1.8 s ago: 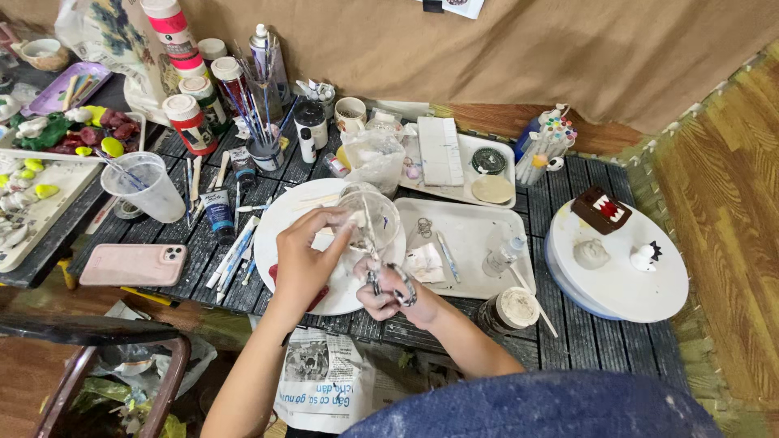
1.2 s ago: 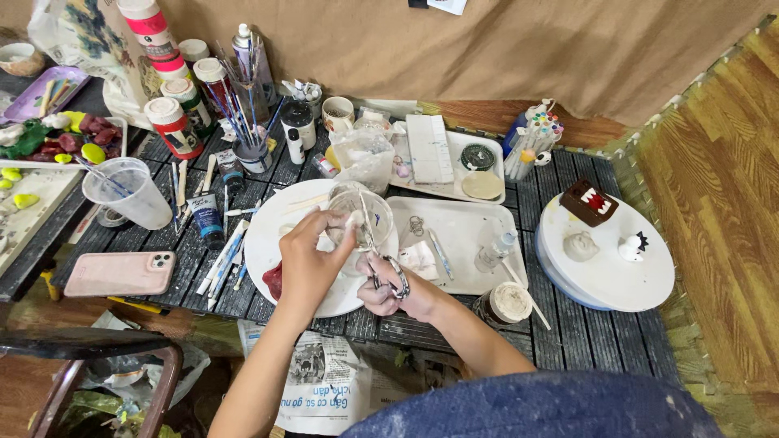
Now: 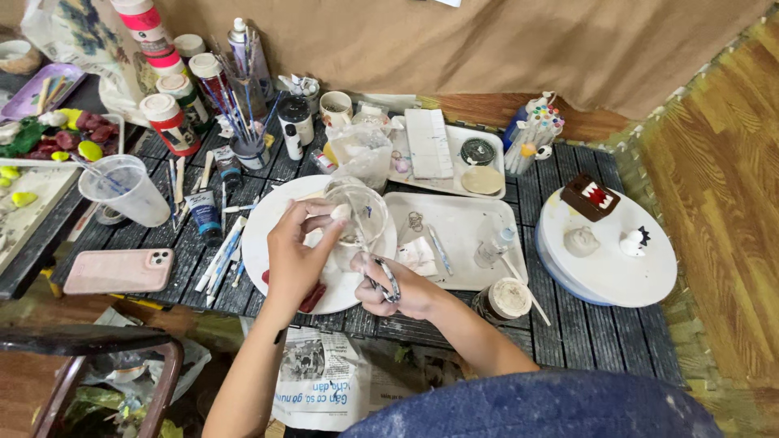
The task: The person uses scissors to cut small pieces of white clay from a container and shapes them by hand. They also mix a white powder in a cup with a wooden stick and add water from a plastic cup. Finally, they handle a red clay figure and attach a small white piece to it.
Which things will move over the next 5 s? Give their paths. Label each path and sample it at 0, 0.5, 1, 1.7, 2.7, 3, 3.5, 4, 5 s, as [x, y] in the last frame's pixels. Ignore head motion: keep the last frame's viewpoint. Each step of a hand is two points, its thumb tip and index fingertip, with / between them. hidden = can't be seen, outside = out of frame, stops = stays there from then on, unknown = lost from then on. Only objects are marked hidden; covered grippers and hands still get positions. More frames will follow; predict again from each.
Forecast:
metal scissors: [371, 259] [361, 264] [372, 257] [369, 260] [367, 246] stops
left hand: [340, 224]/[331, 210] [343, 236]/[337, 229] [345, 226]/[335, 219] [343, 229]/[334, 223] [349, 223]/[344, 224] [356, 227]/[352, 230] [354, 219]/[350, 218] [347, 228]/[330, 198] [345, 220]/[323, 190]
right hand: [370, 255]/[359, 277] [371, 274]/[358, 290] [369, 254]/[374, 280] [367, 261]/[358, 280] [381, 238]/[347, 273] [390, 243]/[335, 261] [380, 235]/[353, 268] [375, 252]/[353, 276] [375, 243]/[358, 274]

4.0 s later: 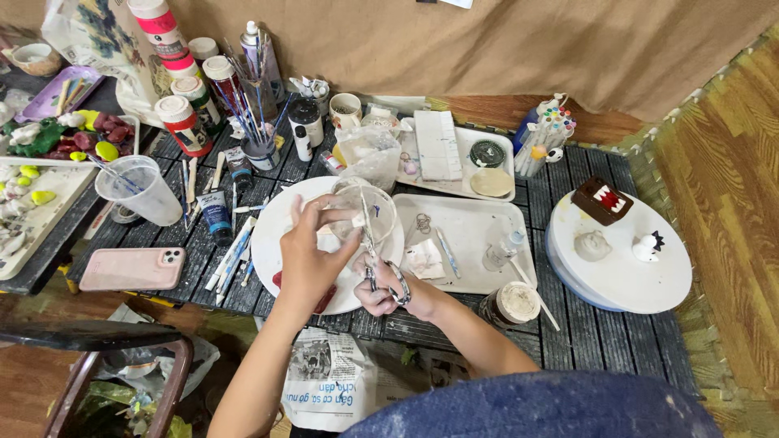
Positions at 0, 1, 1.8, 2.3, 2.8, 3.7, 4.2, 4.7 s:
metal scissors: [375, 255] [377, 253] [425, 258] [431, 294] [441, 284] [439, 271] [438, 262] [438, 262]
clear plastic cup of clay bits: [366, 217] [366, 217] [364, 226] [372, 271] [376, 314] [424, 305] stops
clay-smeared wooden stick: hidden hidden hidden [324, 230] [324, 230] [324, 230] [322, 237] [374, 222]
left hand: [356, 233]/[339, 203] [354, 225]/[333, 195] [353, 222]/[349, 200] [391, 298]/[352, 245] [398, 339]/[375, 286] [426, 336]/[405, 288] stops
right hand: [383, 257]/[361, 280] [384, 248]/[367, 278] [414, 277]/[402, 279] [416, 311]/[423, 291] [436, 303]/[449, 282] [411, 238]/[415, 229] [357, 243]/[359, 244] [410, 227]/[415, 220]

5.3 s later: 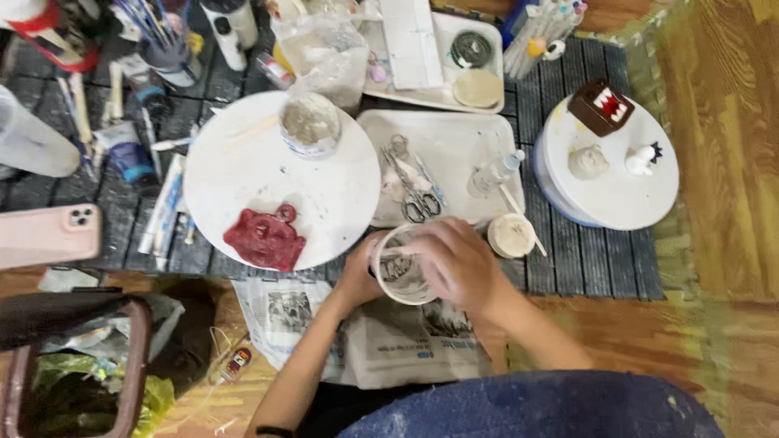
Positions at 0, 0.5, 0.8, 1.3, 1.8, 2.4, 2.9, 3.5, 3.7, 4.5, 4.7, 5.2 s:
clear plastic cup of clay bits: [407, 264] [415, 272] [409, 281] [391, 266] [382, 263] [385, 255] [377, 248] [382, 254] [390, 253] [380, 247] [377, 242] [388, 256]
clay-smeared wooden stick: [397, 251] [418, 270] [407, 286] hidden hidden hidden hidden hidden hidden hidden hidden hidden
left hand: [408, 283]/[394, 233] [403, 287]/[397, 241] [404, 284]/[398, 243] [392, 279]/[379, 233] [384, 275]/[373, 242] [387, 277]/[373, 236] [387, 277]/[377, 245] [387, 275]/[381, 250] [393, 286]/[372, 236] [387, 279]/[364, 233] [390, 279]/[365, 232] [384, 272]/[365, 230]
right hand: [418, 256]/[411, 246] [439, 294]/[431, 269] [425, 311]/[420, 297] [419, 282]/[412, 266] [397, 267]/[399, 264] [405, 247]/[392, 237] [382, 252]/[380, 244] [382, 265]/[381, 258] [381, 249]/[380, 236] [387, 259]/[385, 253] [384, 248]/[382, 242] [386, 252]/[387, 239]

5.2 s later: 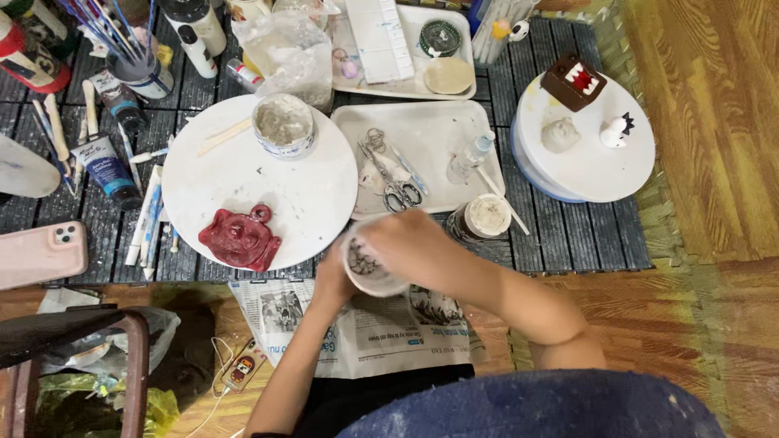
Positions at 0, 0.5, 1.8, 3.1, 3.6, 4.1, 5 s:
clear plastic cup of clay bits: [376, 258] [383, 260] [390, 271] [372, 283] [392, 284] [376, 294] [394, 249]
clay-smeared wooden stick: hidden hidden [432, 277] [337, 190] stops
left hand: [374, 274]/[351, 234] [373, 273]/[361, 234] [379, 270]/[350, 240] [363, 262]/[351, 244] [383, 272]/[375, 234] [369, 269]/[365, 249] [415, 278]/[373, 218]
right hand: [367, 253]/[367, 240] [396, 262]/[382, 247] [472, 284]/[473, 281] [381, 285]/[386, 239] [373, 273]/[381, 243] [366, 273]/[372, 256] [440, 260]/[414, 213]

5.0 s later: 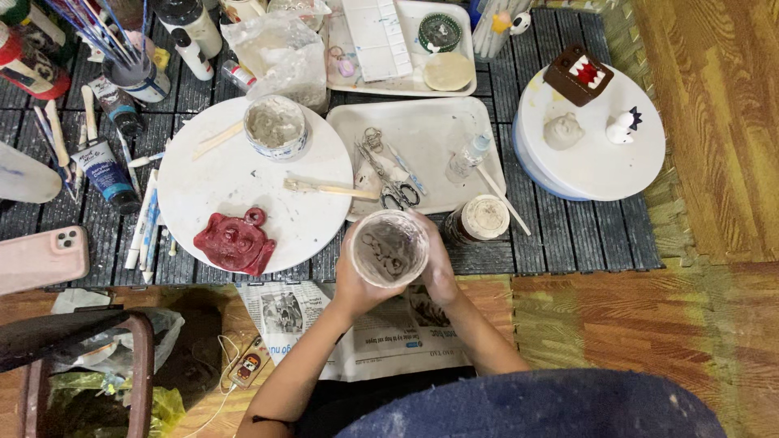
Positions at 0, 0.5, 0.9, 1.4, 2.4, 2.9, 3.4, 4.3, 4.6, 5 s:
clear plastic cup of clay bits: [389, 249] [394, 247] [395, 249] [388, 240] [401, 241] [393, 238] [387, 242] [410, 248] [404, 287] [399, 264]
left hand: [412, 278]/[368, 218] [413, 274]/[376, 219] [413, 274]/[380, 217] [396, 278]/[379, 210] [402, 287]/[373, 210] [403, 281]/[375, 208] [405, 258]/[397, 217] [391, 269]/[366, 214] [397, 289]/[361, 232] [391, 279]/[353, 221]
right hand: [434, 261]/[410, 212] [433, 247]/[404, 210] [429, 248]/[407, 212] [398, 279]/[395, 203] [391, 213]/[383, 202] [381, 211]/[381, 198] [368, 262]/[364, 222] [389, 299]/[421, 239] [386, 315]/[417, 265] [379, 299]/[402, 244]

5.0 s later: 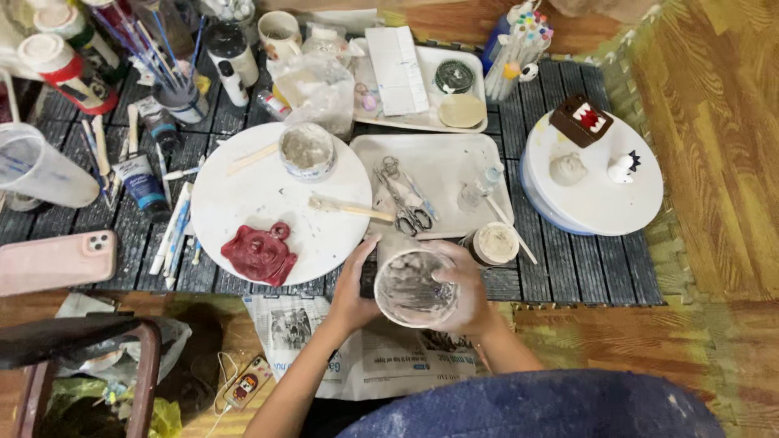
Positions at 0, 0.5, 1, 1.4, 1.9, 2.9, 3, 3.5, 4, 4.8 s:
clear plastic cup of clay bits: [415, 282] [402, 259] [394, 246] [405, 258] stops
translucent plastic water cup: [39, 168] [39, 168] [39, 168] [34, 150] [101, 140] [356, 237] [357, 234] [353, 226] [347, 223] [347, 223]
blue-handled paintbrush: hidden outside outside outside [5, 122] [376, 212] [382, 211] [414, 214] [431, 210] [434, 214]
left hand: [402, 299]/[372, 240] [391, 301]/[360, 246] [221, 269]/[192, 253] [56, 152]/outside [113, 156]/[3, 108] [371, 262]/[353, 196] [369, 258]/[353, 192] [370, 240]/[367, 186] [376, 235]/[379, 184] [363, 236]/[391, 186]
right hand: [393, 316]/[421, 262] [387, 293]/[418, 242] [397, 287]/[400, 209] [295, 203]/[274, 146] [268, 187]/[253, 141] [381, 216]/[370, 198] [381, 224]/[372, 208] [417, 225]/[418, 214] [436, 226]/[438, 213] [438, 228]/[442, 218]

